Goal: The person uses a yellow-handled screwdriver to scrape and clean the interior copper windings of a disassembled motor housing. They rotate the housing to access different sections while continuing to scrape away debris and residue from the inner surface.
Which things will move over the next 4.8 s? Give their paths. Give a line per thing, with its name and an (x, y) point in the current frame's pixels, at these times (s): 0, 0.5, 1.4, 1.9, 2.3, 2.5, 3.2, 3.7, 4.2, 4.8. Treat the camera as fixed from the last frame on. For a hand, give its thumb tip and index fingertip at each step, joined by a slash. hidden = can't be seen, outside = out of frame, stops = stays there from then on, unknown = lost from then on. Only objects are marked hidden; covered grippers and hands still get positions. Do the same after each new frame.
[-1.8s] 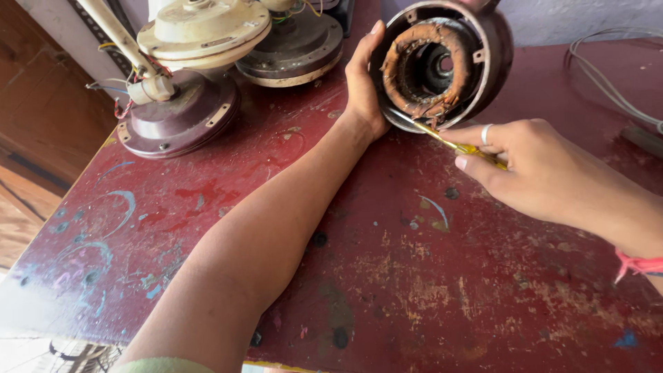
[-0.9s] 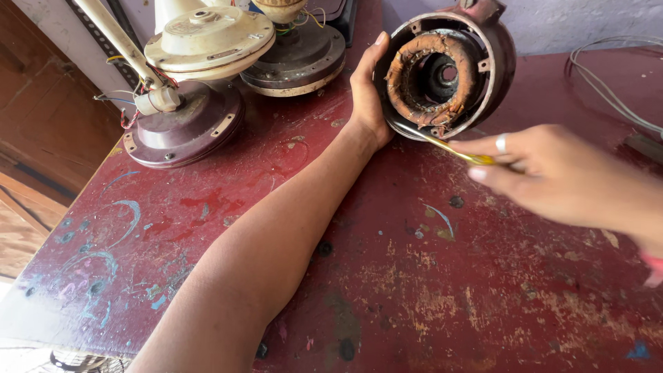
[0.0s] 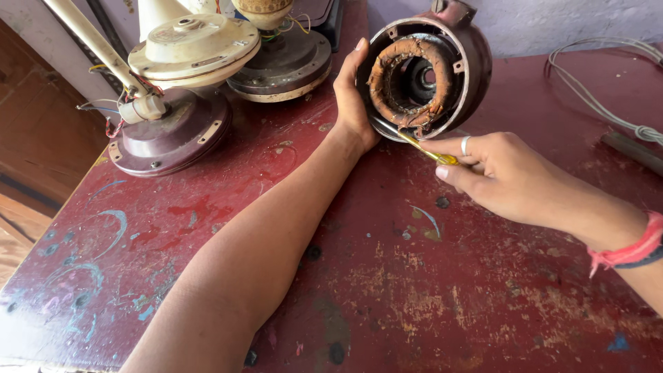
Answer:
yellow-handled screwdriver: (439, 157) (456, 159) (432, 156) (441, 156) (455, 154) (446, 160) (438, 162) (451, 171) (444, 162) (459, 163)
right hand: (443, 173)/(424, 146) (448, 176)/(431, 149) (426, 164)/(411, 137) (440, 172)/(426, 146) (455, 172)/(440, 147) (452, 178)/(437, 157) (433, 176)/(415, 148) (449, 186)/(433, 160) (447, 178)/(428, 150) (472, 180)/(448, 155)

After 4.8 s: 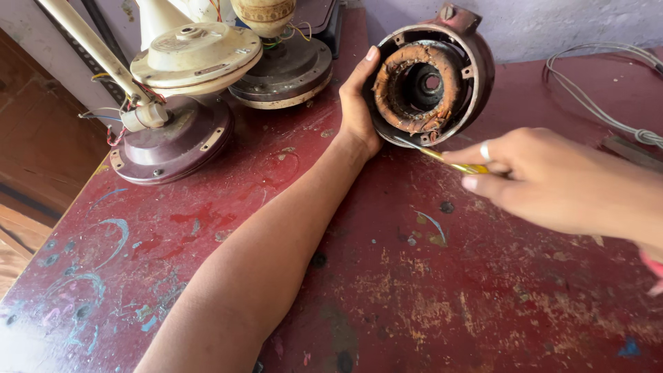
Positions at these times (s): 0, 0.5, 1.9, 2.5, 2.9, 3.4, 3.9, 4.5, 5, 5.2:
yellow-handled screwdriver: (462, 168) (448, 160) (455, 164) (452, 164) (446, 159) (443, 158) (447, 161) (451, 161) (438, 158) (454, 161)
right hand: (476, 185)/(450, 160) (440, 175)/(421, 144) (446, 177)/(431, 152) (447, 180)/(422, 151) (441, 175)/(426, 148) (440, 174)/(422, 145) (442, 177)/(425, 151) (443, 178)/(425, 151) (436, 170)/(422, 141) (443, 179)/(424, 149)

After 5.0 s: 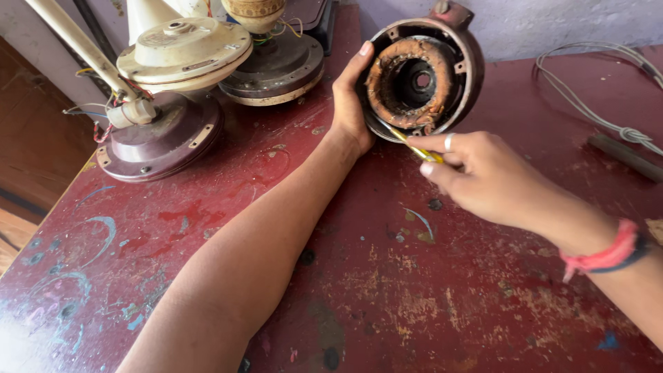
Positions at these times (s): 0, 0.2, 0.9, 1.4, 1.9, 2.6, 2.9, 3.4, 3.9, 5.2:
maroon motor housing with copper windings: (421, 77) (420, 77) (420, 79) (427, 86) (434, 99) (439, 134) (446, 122) (454, 115) (461, 109) (455, 96)
yellow-handled screwdriver: (427, 155) (443, 159) (455, 162) (549, 84) (504, 147) (523, 100) (537, 94) (543, 86) (558, 82) (632, 11)
left hand: (364, 47)/(398, 49) (364, 48)/(395, 49) (367, 47)/(401, 48) (382, 63)/(409, 51) (341, 35)/(402, 56) (402, 57)/(438, 71) (404, 58)/(432, 74) (406, 55)/(429, 77) (406, 59)/(431, 85) (411, 35)/(413, 67)
right hand: (425, 167)/(412, 138) (431, 176)/(414, 147) (476, 180)/(455, 152) (539, 88)/(538, 89) (504, 90)/(475, 127) (478, 137)/(487, 104) (488, 116)/(495, 91) (499, 101)/(506, 87) (511, 87)/(513, 100) (630, 43)/(644, 18)

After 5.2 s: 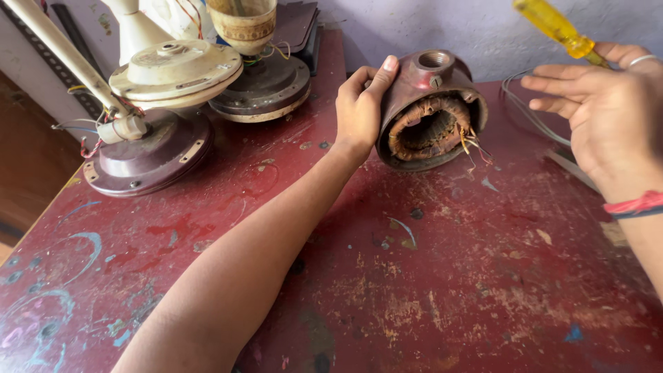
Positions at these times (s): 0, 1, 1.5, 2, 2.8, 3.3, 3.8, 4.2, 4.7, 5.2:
maroon motor housing with copper windings: (431, 114) (414, 101) (413, 103) (404, 98) stops
yellow-handled screwdriver: (575, 44) (566, 177) (510, 172) (521, 163) (520, 156) (502, 170) (527, 150) (528, 155) (531, 145) (526, 165)
left hand: (390, 60)/(393, 88) (353, 61)/(375, 71) (349, 64)/(373, 66) (337, 68)/(365, 67) (336, 71)/(364, 68) (342, 68)/(367, 68) (336, 70)/(359, 69) stops
right hand: (575, 70)/(585, 50) (549, 148)/(538, 154) (471, 155)/(472, 145) (469, 146)/(468, 138) (465, 147)/(462, 143) (450, 159)/(449, 158) (474, 145)/(473, 141) (478, 149)/(475, 147) (483, 145)/(482, 149) (475, 150)/(474, 148)

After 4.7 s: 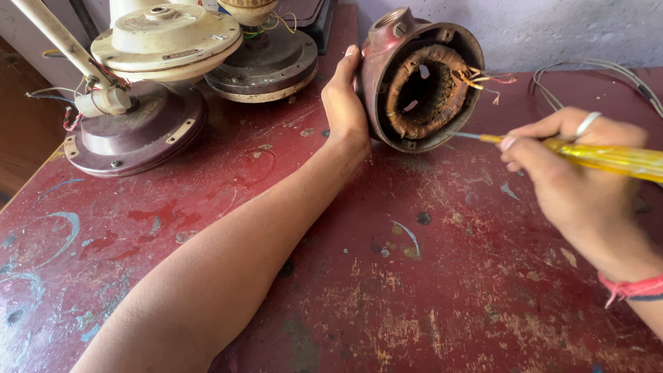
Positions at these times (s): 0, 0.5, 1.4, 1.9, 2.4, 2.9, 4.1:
yellow-handled screwdriver: (565, 150) (556, 173) (528, 174) (552, 152) (543, 154) (562, 158) (568, 145)
right hand: (508, 145)/(506, 151) (498, 151)/(496, 149) (475, 160)/(477, 152) (487, 143)/(491, 137) (479, 151)/(479, 147) (499, 148)/(496, 151) (510, 141)/(510, 139)

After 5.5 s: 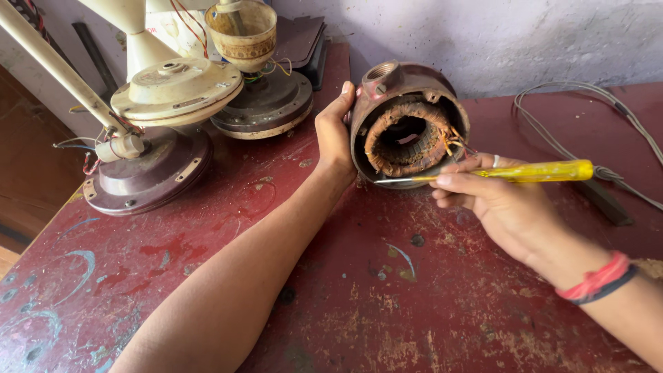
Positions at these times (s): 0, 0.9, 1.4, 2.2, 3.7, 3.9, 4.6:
maroon motor housing with copper windings: (409, 126) (400, 125) (403, 126) (420, 138) (420, 123) (409, 119) (416, 122)
yellow-handled screwdriver: (492, 175) (484, 175) (503, 176) (518, 158) (623, 157) (582, 158) (546, 171)
left hand: (342, 85)/(368, 90) (333, 89)/(360, 90) (337, 89)/(363, 93) (358, 101)/(381, 104) (423, 82)/(400, 69) (396, 70)/(391, 69) (403, 75)/(406, 67)
right hand: (459, 177)/(457, 175) (449, 177)/(448, 174) (456, 183)/(455, 183) (494, 155)/(501, 150) (634, 118)/(567, 145) (562, 125)/(522, 156) (488, 178)/(480, 176)

